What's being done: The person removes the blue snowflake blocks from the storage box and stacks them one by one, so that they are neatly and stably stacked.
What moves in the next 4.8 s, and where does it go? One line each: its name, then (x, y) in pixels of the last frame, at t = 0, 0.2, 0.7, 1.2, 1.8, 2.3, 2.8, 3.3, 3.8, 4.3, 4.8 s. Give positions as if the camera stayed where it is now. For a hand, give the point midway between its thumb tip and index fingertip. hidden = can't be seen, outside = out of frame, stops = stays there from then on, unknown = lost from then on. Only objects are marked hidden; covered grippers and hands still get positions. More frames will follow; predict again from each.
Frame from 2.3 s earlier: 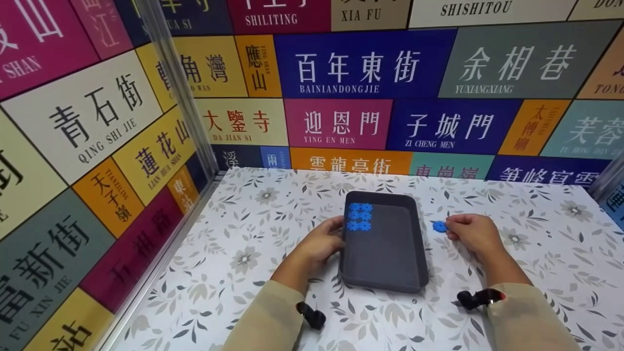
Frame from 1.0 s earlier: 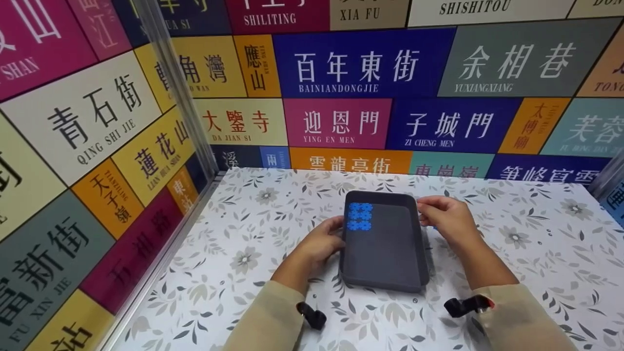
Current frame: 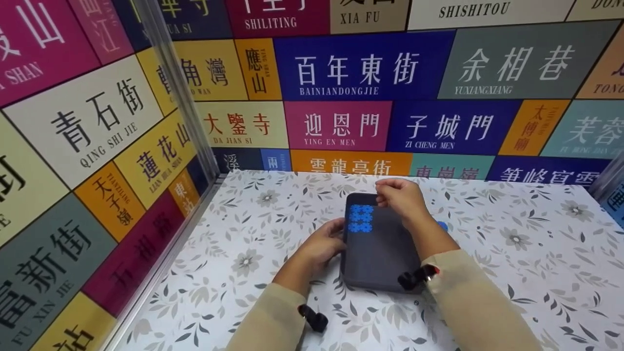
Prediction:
blue snowflake block: (367, 227) (367, 227) (367, 227) (367, 227) (364, 227) (364, 227) (365, 225) (369, 217) (367, 199) (392, 202) (431, 209)
right hand: (382, 181) (383, 180) (371, 196) (370, 213) (372, 222) (371, 224) (374, 220) (377, 206) (377, 189) (400, 191) (439, 199)

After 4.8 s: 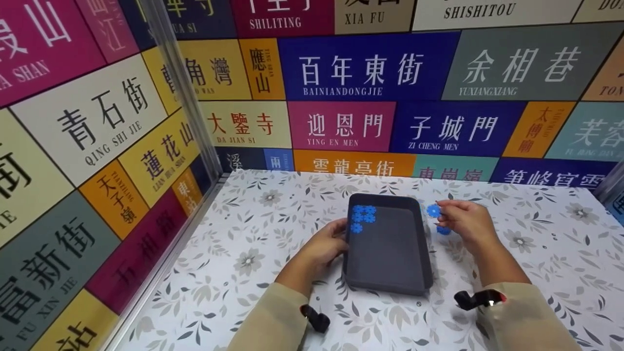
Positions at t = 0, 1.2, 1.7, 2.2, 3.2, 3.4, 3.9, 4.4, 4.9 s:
blue snowflake block: (434, 211) (444, 227) stops
right hand: (443, 200) (456, 216) (456, 216) (458, 209) (393, 185) (388, 186) (386, 200) (379, 207) (377, 212)

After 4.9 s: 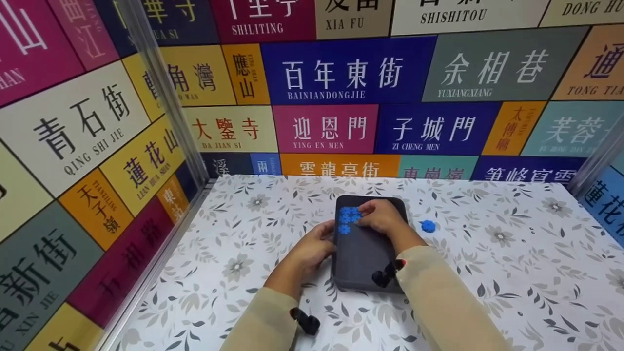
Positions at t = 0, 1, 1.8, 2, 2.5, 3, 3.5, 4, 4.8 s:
blue snowflake block: (357, 219) (358, 218) (370, 199) (388, 198) (423, 205) (429, 221) stops
right hand: (364, 213) (365, 214) (379, 188) (396, 189) (434, 196) (439, 212) (440, 215) (439, 216) (439, 211)

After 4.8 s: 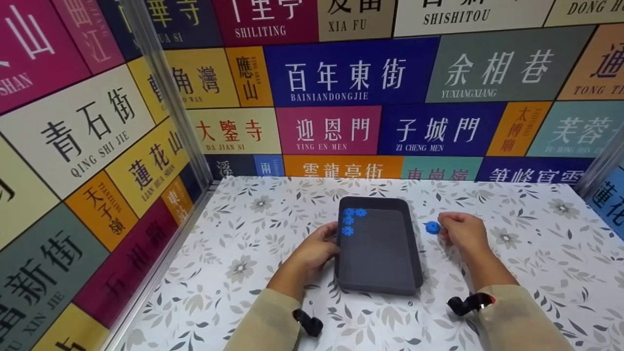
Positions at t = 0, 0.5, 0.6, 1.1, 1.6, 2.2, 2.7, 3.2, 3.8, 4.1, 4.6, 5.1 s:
blue snowflake block: (361, 212) (361, 212) (361, 212) (361, 212) (361, 212) (361, 212) (359, 212) (359, 213) (360, 213) (362, 213) (362, 204) (377, 185)
right hand: (443, 212) (401, 208) (395, 209) (373, 197) (375, 191) (371, 202) (369, 206) (368, 207) (369, 209) (370, 209) (372, 193) (387, 177)

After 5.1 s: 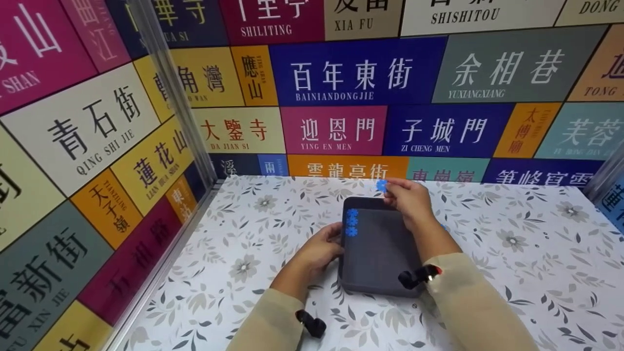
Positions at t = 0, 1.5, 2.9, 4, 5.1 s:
blue snowflake block: (382, 185) (438, 226) stops
right hand: (392, 178) (449, 217) (445, 210) (383, 193) (363, 204)

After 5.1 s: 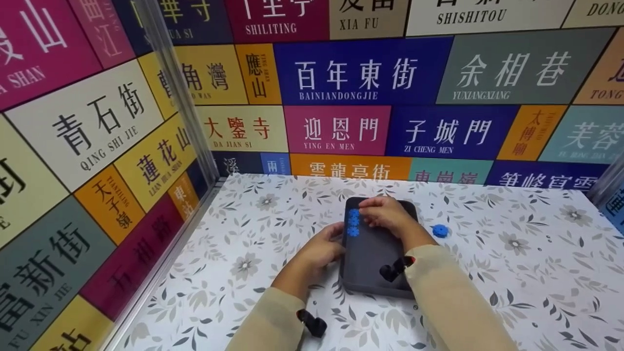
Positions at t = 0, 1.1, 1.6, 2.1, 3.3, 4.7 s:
blue snowflake block: (353, 232) (352, 232) (352, 232) (353, 232) (356, 228) (414, 201)
right hand: (365, 204) (359, 227) (361, 229) (361, 229) (363, 218) (425, 192)

